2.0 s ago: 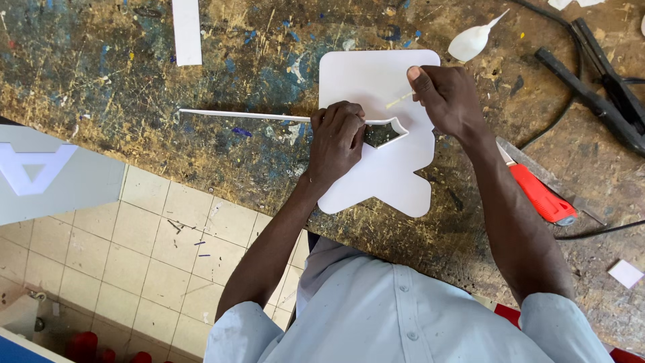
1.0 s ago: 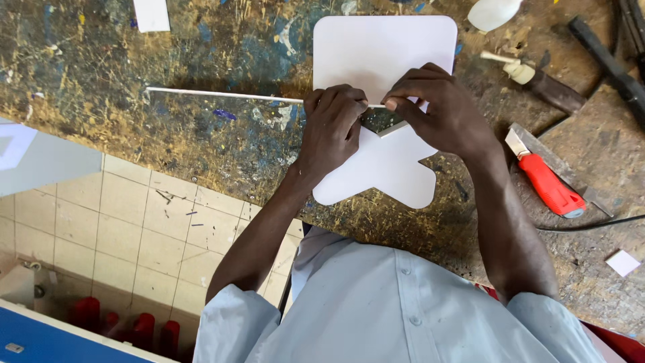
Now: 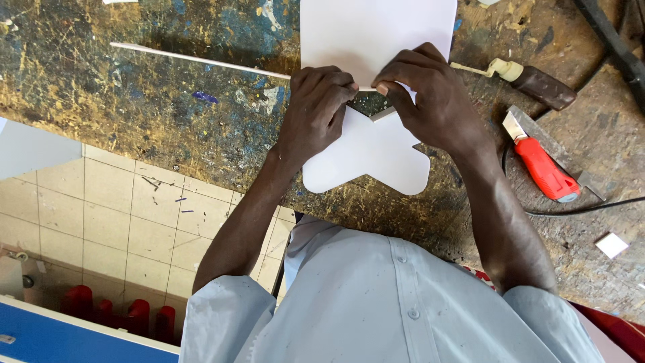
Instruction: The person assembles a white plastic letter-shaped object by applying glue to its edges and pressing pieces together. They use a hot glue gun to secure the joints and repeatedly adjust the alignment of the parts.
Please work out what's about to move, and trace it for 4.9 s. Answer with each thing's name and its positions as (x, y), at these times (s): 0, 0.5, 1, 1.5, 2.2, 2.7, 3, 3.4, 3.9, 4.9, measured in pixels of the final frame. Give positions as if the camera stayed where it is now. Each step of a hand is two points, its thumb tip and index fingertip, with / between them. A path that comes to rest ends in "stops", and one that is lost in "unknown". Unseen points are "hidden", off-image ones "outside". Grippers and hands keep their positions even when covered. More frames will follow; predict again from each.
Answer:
white plastic letter-shaped panel: (373, 86) (371, 85) (371, 88) (371, 86) (370, 85) (372, 86) (373, 85) (372, 83) (369, 96) (379, 98)
long bent white plastic strip: (264, 73) (261, 74) (261, 57) (289, 38) (298, 20) (296, 22) (297, 19) (295, 21) (292, 19) (288, 38)
left hand: (349, 94)/(354, 94) (342, 94)/(353, 93) (328, 79)/(342, 81) (331, 90)/(347, 80) (342, 67)/(357, 73) (341, 68)/(356, 74) (343, 70)/(357, 72) (333, 73)/(353, 73) (332, 67)/(350, 72) (340, 73)/(354, 79)
right hand: (381, 83)/(377, 88) (378, 89)/(362, 83) (382, 93)/(363, 83) (392, 96)/(362, 84) (390, 91)/(364, 85) (389, 89)/(366, 86) (395, 93)/(366, 85) (397, 86)/(376, 79) (383, 80)/(385, 74) (363, 118)/(403, 82)

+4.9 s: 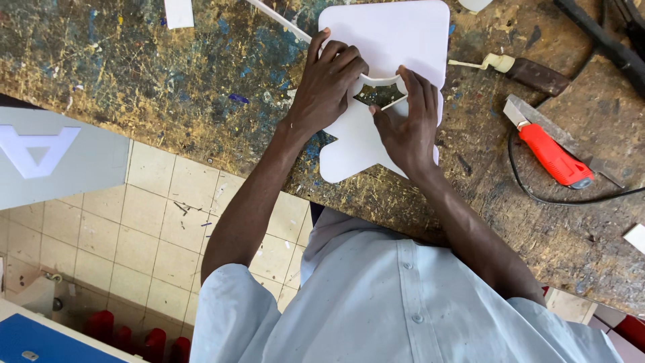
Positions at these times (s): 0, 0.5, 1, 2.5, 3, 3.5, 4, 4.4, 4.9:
white plastic letter-shaped panel: (383, 87) (411, 80) (418, 76) (424, 76) (425, 81) (422, 78) (421, 79) (424, 86) (425, 88)
long bent white plastic strip: (307, 39) (326, 72) (330, 62) (340, 41) (345, 38) (345, 31) (350, 33) (349, 31) (352, 38)
left hand: (350, 69)/(361, 72) (373, 100)/(390, 78) (378, 83)/(391, 77) (380, 78)/(396, 75) (390, 78)/(389, 83) (386, 73)/(394, 78) (385, 74)/(392, 77) (382, 75)/(393, 73) (390, 86)/(396, 76)
right hand: (371, 104)/(402, 69) (422, 96)/(423, 53) (428, 95)/(425, 50) (428, 94)/(427, 47) (420, 91)/(414, 65) (418, 81)/(412, 71) (421, 82)/(411, 70) (418, 92)/(424, 50) outside

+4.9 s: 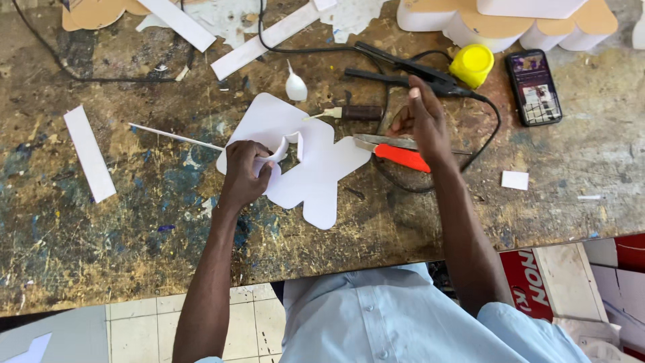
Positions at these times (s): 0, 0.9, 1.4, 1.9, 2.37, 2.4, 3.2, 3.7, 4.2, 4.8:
white plastic letter-shaped panel: (292, 156) (290, 160) (288, 161) (264, 173) (268, 158) (268, 157) (266, 155) (253, 153) stops
long bent white plastic strip: (222, 150) (220, 154) (217, 155) (192, 174) (210, 189) (210, 188) (207, 185) (200, 186) (201, 187) (224, 224)
black corded hair straightener: (408, 75) (400, 66) (358, 98) (324, 122) (312, 128) (313, 126) (305, 114) (265, 132) (258, 129) (266, 129)
left hand: (269, 166)/(266, 159) (271, 161)/(264, 162) (278, 152)/(262, 160) (250, 166)/(237, 179) (261, 152)/(252, 165) (263, 151)/(254, 163) (242, 182)/(251, 162) (247, 182)/(246, 163) (249, 186)/(246, 161) (253, 189)/(253, 167)
right hand: (417, 94)/(411, 80) (438, 63)/(447, 58) (351, 93)/(386, 82) (322, 146)/(318, 110) (314, 147)/(295, 109) (313, 147)/(292, 111) (287, 143)/(288, 118) (243, 166)/(226, 123) (243, 164)/(227, 121) (243, 164)/(232, 120)

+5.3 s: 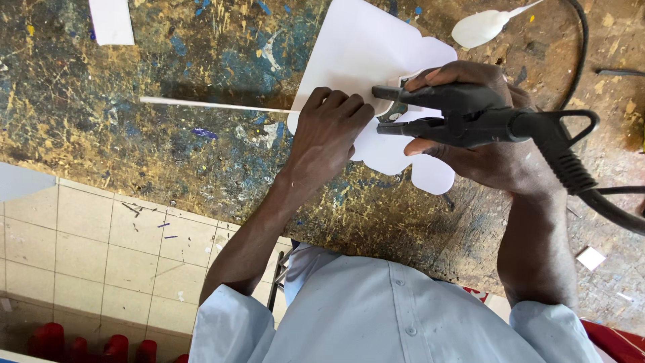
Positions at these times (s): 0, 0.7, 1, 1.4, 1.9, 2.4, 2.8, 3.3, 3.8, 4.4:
white plastic letter-shaped panel: (371, 93) (400, 100) (397, 99) (394, 93) (395, 82) (390, 78) (383, 73) (381, 75) (385, 73) (394, 95)
long bent white plastic strip: (282, 111) (294, 114) (291, 114) (292, 115) (297, 112) (294, 125) (293, 119) (293, 122) (294, 121) (291, 128)
white glue squeeze bottle: (480, 28) (480, 28) (480, 28) (458, 68) (476, 59) (469, 19) (415, 37) (399, 40) (442, 5) outside
black corded hair straightener: (459, 113) (600, 40) (558, 46) stops
right hand: (401, 155)/(431, 80) (637, 52)/(632, 46) (565, 95)/(554, 93) (486, 48)/(468, 35) (483, 56)/(489, 48) (456, 27)/outside (396, 39)/(402, 14) (376, 44)/(383, 25) (428, 2)/outside unknown

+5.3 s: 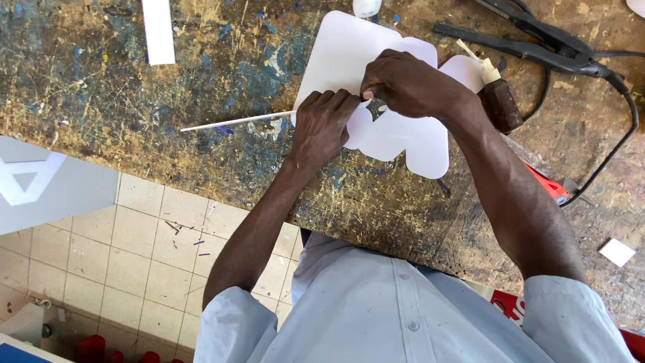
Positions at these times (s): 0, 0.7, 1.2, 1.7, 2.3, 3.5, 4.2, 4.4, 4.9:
long bent white plastic strip: (292, 113) (293, 114) (296, 118) (297, 148) (292, 142) (295, 121) stops
brown spray bottle with cream nozzle: (499, 100) (499, 100) (501, 100) (503, 100) (495, 90) (411, 80) (397, 81) (408, 72) (430, 9)
left hand: (339, 119)/(355, 102) (339, 117)/(359, 100) (341, 119)/(360, 102) (353, 116)/(361, 98) (349, 117)/(357, 110) (342, 117)/(358, 76) (347, 111)/(344, 72) (348, 112)/(347, 72) (347, 114)/(360, 94)
right hand: (370, 87)/(366, 98) (372, 87)/(367, 94) (462, 89)/(455, 76) (523, 104)/(523, 100) (481, 104)/(503, 75) (375, 57)/(409, 86) (362, 51)/(398, 88) (385, 39)/(400, 75) outside

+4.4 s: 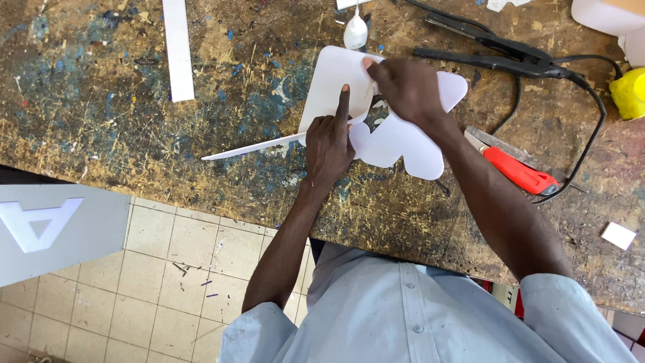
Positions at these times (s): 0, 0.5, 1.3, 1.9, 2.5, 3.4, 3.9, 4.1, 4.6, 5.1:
white plastic letter-shaped panel: (379, 111) (379, 114) (385, 114) (382, 114) (381, 114) (364, 106) (359, 104) stops
brown spray bottle with cream nozzle: (395, 89) (407, 40) (385, 49) stops
black corded hair straightener: (499, 52) (499, 52) (499, 52) (515, 54) (475, 55) (398, 91) (390, 95) (390, 97) (387, 97) (387, 92)
left hand: (347, 128)/(343, 91) (347, 130)/(356, 110) (346, 131)/(359, 116) (344, 134)/(355, 115) (343, 134)/(355, 117) (345, 130)/(347, 106) stops
right hand: (372, 62)/(389, 91) (415, 15)/(418, 5) (558, 58)/(558, 61) (504, 52)/(550, 21) (453, 95)/(447, 51) (375, 128)/(370, 80) (365, 126)/(369, 78) stops

